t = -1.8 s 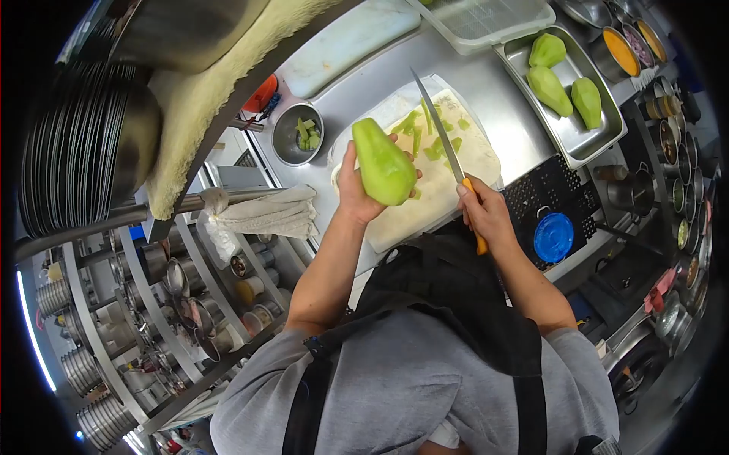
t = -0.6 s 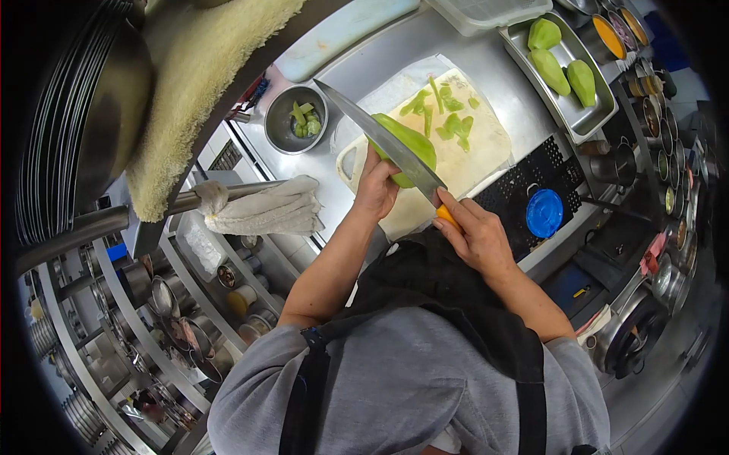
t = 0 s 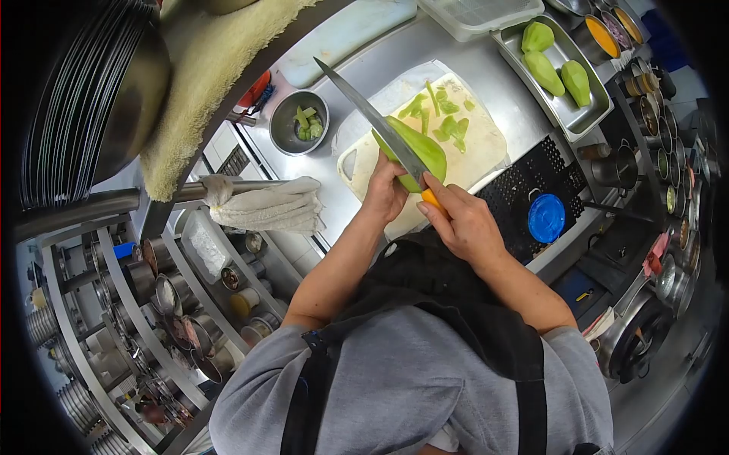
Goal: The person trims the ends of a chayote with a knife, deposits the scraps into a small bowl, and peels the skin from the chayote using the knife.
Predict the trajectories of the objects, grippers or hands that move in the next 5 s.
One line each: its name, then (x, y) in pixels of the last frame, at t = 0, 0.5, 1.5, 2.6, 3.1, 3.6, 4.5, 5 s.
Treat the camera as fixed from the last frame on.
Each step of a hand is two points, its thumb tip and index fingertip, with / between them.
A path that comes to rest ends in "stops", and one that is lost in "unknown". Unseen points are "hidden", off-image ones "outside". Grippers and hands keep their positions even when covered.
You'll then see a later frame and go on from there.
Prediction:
green chayote: (415, 152) (421, 152) (414, 158) (402, 158) (400, 164) (404, 158) (399, 162) (397, 166)
long knife with orange handle: (390, 135) (390, 130) (396, 129) (393, 140) (441, 126) (381, 179) (407, 164) (410, 170)
left hand: (404, 164)/(405, 133) (409, 159)/(415, 136) (412, 165)/(415, 139) (392, 150)/(409, 142) (378, 136)/(414, 135) (384, 136)/(410, 134) (382, 139)/(403, 137) (378, 142)/(396, 140)
right hand: (423, 204)/(427, 172) (425, 190)/(429, 162) (424, 179)/(426, 155) (429, 189)/(429, 162) (467, 187)/(476, 156) (434, 214)/(434, 179) (453, 203)/(453, 176) (459, 203)/(457, 178)

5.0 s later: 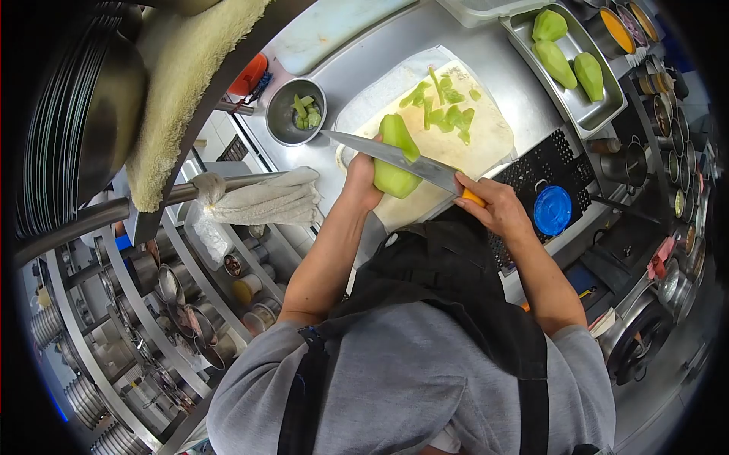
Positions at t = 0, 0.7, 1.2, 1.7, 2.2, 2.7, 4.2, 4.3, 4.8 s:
green chayote: (396, 158) (396, 165) (386, 166) (394, 158) (400, 156) (389, 167) (389, 174) (388, 174) (395, 180)
long knife with orange handle: (410, 164) (420, 159) (448, 156) (383, 189) (372, 185) (434, 151) (424, 161) (441, 155) (426, 162)
left hand: (377, 133)/(396, 130) (379, 139)/(397, 138) (369, 141)/(394, 140) (375, 138)/(407, 137) (379, 136)/(413, 136) (370, 141)/(401, 141) (372, 148)/(400, 146) (375, 149)/(403, 149) (386, 155)/(401, 156)
right hand: (460, 200)/(459, 173) (465, 202)/(465, 177) (481, 201)/(483, 192) (438, 223)/(435, 190) (433, 220)/(431, 184) (466, 200)/(468, 173) (470, 201)/(471, 178) (479, 199)/(480, 179) (471, 202)/(472, 180)

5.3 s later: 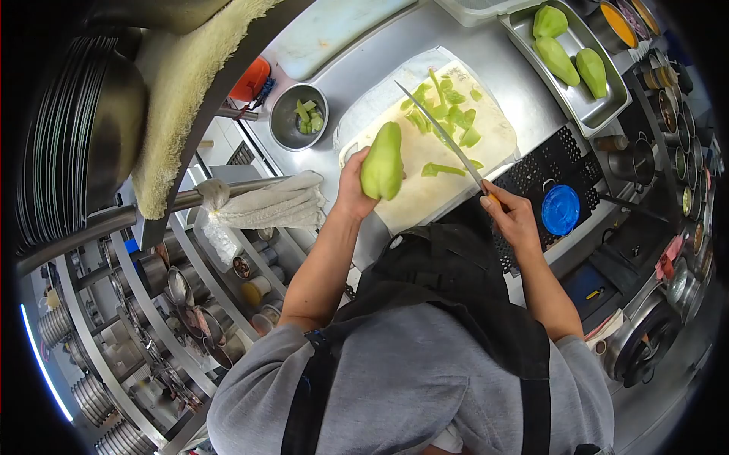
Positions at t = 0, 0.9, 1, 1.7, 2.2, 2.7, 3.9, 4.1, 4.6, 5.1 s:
green chayote: (383, 163) (402, 150) (402, 149) (390, 155) (391, 161) (390, 161) (393, 165) (391, 169) (395, 175) (397, 180)
long knife with orange handle: (449, 142) (378, 178) (373, 173) (410, 163) (421, 142) (392, 160) (405, 161) (415, 155) (419, 157) (423, 159)
left hand: (362, 144)/(392, 142) (384, 123)/(408, 128) (384, 123)/(409, 127) (373, 127)/(389, 127) (371, 136)/(401, 133) (368, 135)/(394, 127) (373, 140)/(388, 123) (373, 144)/(390, 127) (381, 151)/(394, 131) (384, 154)/(405, 144)
right hand: (483, 198)/(486, 183) (436, 213)/(435, 176) (434, 209)/(430, 171) (459, 200)/(459, 171) (464, 191)/(465, 169) (447, 196)/(445, 169) (456, 196)/(454, 174) (463, 190)/(463, 169) (468, 193)/(468, 172) (472, 195)/(471, 175)

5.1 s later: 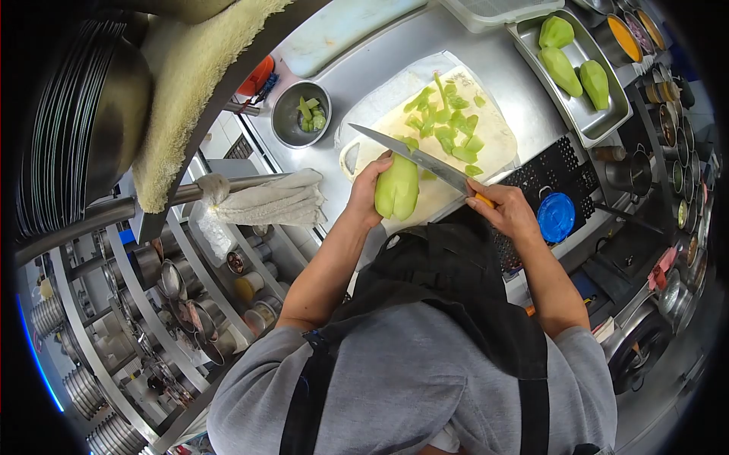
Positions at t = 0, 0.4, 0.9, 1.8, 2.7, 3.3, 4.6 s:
green chayote: (398, 182) (386, 181) (392, 161) (400, 148) (397, 148) (389, 162) (379, 178)
long knife with orange handle: (425, 163) (460, 164) (468, 143) (371, 168) (376, 170) (422, 154) (452, 162)
left hand: (386, 156)/(408, 147) (369, 157)/(403, 143) (370, 138)/(404, 134) (372, 133)/(398, 123) (373, 132)/(401, 126) (371, 138)/(401, 132) (358, 163)/(390, 154)
right hand: (471, 200)/(472, 181) (493, 206)/(494, 192) (488, 198)/(488, 187) (430, 207)/(428, 170) (439, 204)/(435, 174) (466, 194)/(466, 171) (490, 206)/(486, 210)

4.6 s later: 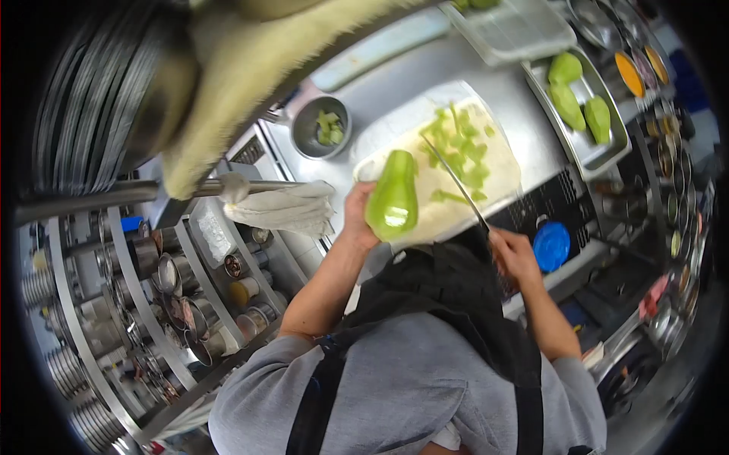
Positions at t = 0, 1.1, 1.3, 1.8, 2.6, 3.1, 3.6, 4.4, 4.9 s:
green chayote: (393, 197) (397, 190) (403, 182) (413, 174) (436, 154) (428, 173) (439, 166) (433, 180) (429, 191)
long knife with orange handle: (460, 188) (458, 169) (472, 170) (482, 151) (422, 187) (452, 162) (424, 193) (445, 177) (457, 178)
left hand: (375, 180)/(406, 175) (382, 167)/(401, 162) (387, 162)/(404, 158) (392, 154)/(409, 147) (419, 141)/(441, 133) (411, 148)/(431, 143) (422, 146)/(446, 142) (416, 155)/(438, 154) (418, 163)/(438, 163)
right hand: (493, 231)/(488, 235) (480, 222)/(480, 206) (491, 222)/(489, 208) (504, 204)/(508, 180) (476, 220)/(479, 177) (493, 209)/(495, 183) (480, 225)/(480, 186) (491, 212)/(491, 186) (501, 212)/(503, 189)

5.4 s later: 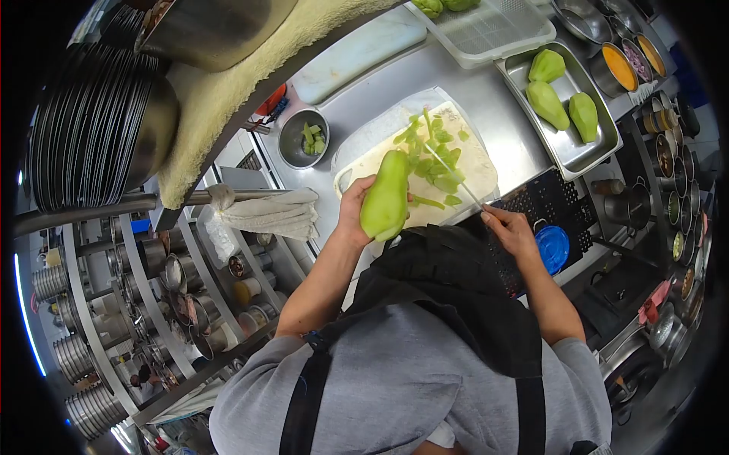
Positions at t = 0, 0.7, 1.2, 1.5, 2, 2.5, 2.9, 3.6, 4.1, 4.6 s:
green chayote: (385, 198) (399, 177) (399, 185) (393, 195) (384, 199) (387, 208) (380, 203) (383, 208) (384, 209) (383, 192)
long knife with orange handle: (459, 183) (376, 206) (382, 196) (405, 186) (429, 176) (415, 188) (432, 179) (413, 181) (423, 187) (464, 174)
left hand: (373, 173)/(403, 174) (383, 159)/(408, 159) (385, 163)/(409, 162) (378, 169)/(402, 168) (372, 173)/(399, 175) (380, 179)/(398, 180) (370, 178)/(396, 181) (373, 178)/(404, 181) (386, 186)/(405, 179) (376, 169)/(398, 164)
right hand: (483, 214)/(486, 204) (431, 233)/(432, 195) (438, 230)/(439, 197) (452, 218)/(454, 193) (470, 211)/(474, 191) (458, 218)/(462, 195) (469, 217)/(474, 197) (464, 219)/(467, 192) (473, 218)/(476, 197) (495, 214)/(500, 203)

